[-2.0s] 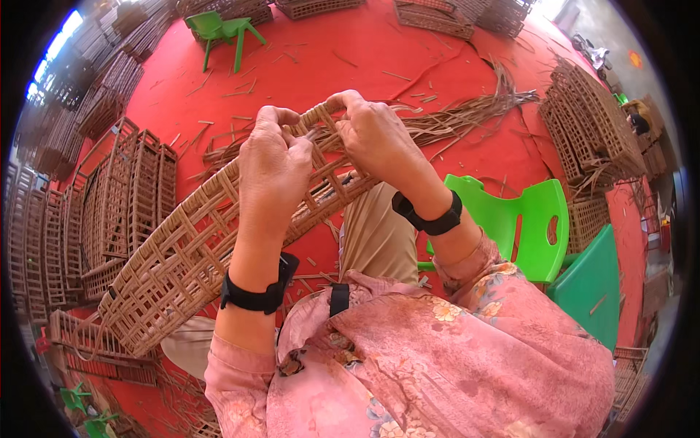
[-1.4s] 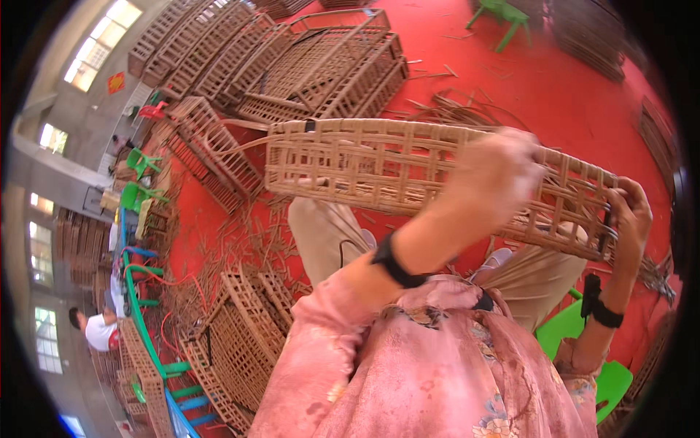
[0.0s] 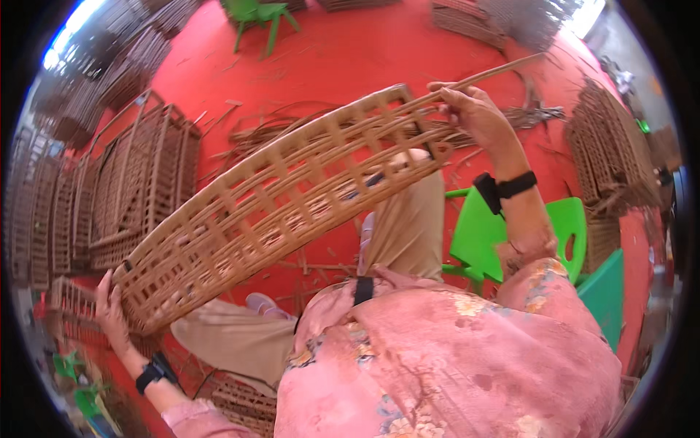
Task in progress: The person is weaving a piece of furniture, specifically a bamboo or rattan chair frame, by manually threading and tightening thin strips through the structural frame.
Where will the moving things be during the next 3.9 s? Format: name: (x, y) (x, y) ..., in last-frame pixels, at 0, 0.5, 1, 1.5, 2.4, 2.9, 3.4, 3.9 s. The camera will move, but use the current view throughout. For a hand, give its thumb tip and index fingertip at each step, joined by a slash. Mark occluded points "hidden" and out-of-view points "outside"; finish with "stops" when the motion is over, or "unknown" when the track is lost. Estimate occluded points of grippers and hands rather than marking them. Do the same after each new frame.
woven rattan basket frame: (284, 203) (249, 232) (252, 233) (260, 229) (258, 225) stops
long thin rattan strip: (339, 134) (251, 171) (252, 174) (260, 169) (268, 157) (276, 152) (285, 147) (293, 144)
left hand: (114, 287)/(108, 272) (127, 282)/(119, 270) (134, 277)/(123, 262) (152, 276)/(140, 257) (160, 265)/(148, 243) (155, 259)/(152, 244) (166, 248)/(165, 228) (175, 239)/(177, 208)
right hand: (446, 90)/(433, 89) (439, 88)/(431, 85) (445, 78)/(436, 80) (445, 79)/(436, 79) (441, 77)/(432, 79) (439, 77)/(431, 79) (437, 79)/(429, 83) (435, 82)/(427, 86)

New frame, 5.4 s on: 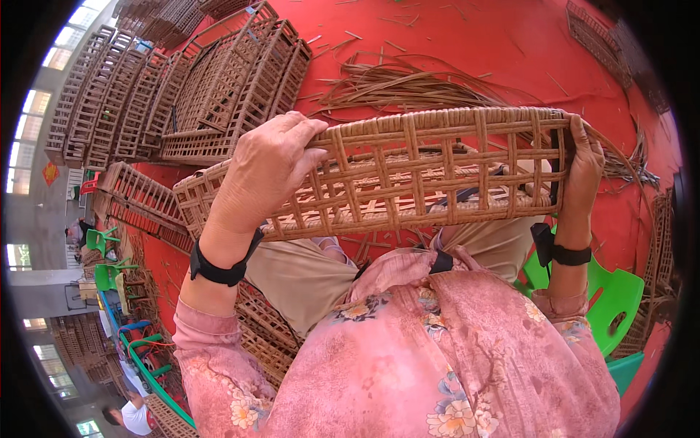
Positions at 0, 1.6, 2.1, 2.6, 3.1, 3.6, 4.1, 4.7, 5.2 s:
woven rattan basket frame: (377, 175) (387, 177) (390, 176) (412, 170) (411, 172) (406, 177) (420, 176) (367, 166) (325, 136)
long thin rattan strip: (470, 112) (509, 115) (520, 115) (535, 115) (541, 117) (536, 115) (538, 112) (431, 107) (596, 65)
left hand: (318, 153)/(323, 125) (376, 139)/(384, 113) (390, 137)/(406, 106) (429, 133)/(426, 109) (437, 136)/(444, 108) (436, 130)/(438, 113) (469, 126)/(468, 103) (272, 124)/(272, 106) (171, 167)/(175, 150)
right hand: (577, 119)/(565, 116) (575, 117)/(562, 111) (569, 113)/(552, 108) (567, 114)/(551, 110) (571, 122)/(559, 115) (571, 115)/(554, 109) (559, 103)/(538, 105) (566, 103)/(549, 102) (555, 54)/(546, 67)

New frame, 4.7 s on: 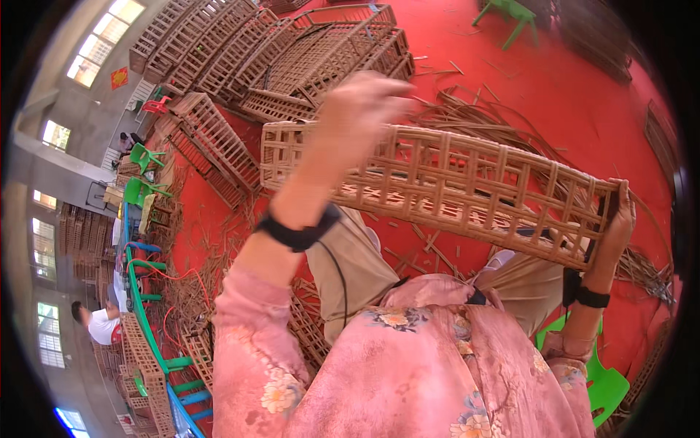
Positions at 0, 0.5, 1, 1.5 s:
woven rattan basket frame: (443, 184) (425, 140) (439, 166) (444, 188)
long thin rattan strip: (514, 151) (654, 156) (651, 106) hidden
left hand: (395, 106)/(399, 91) (263, 111)/(270, 99) (268, 151)/(274, 140) (263, 158)/(267, 150)
right hand: (624, 183)/(611, 179) (625, 138)/(616, 148) (625, 104)/(621, 114) (627, 115)/(622, 122)

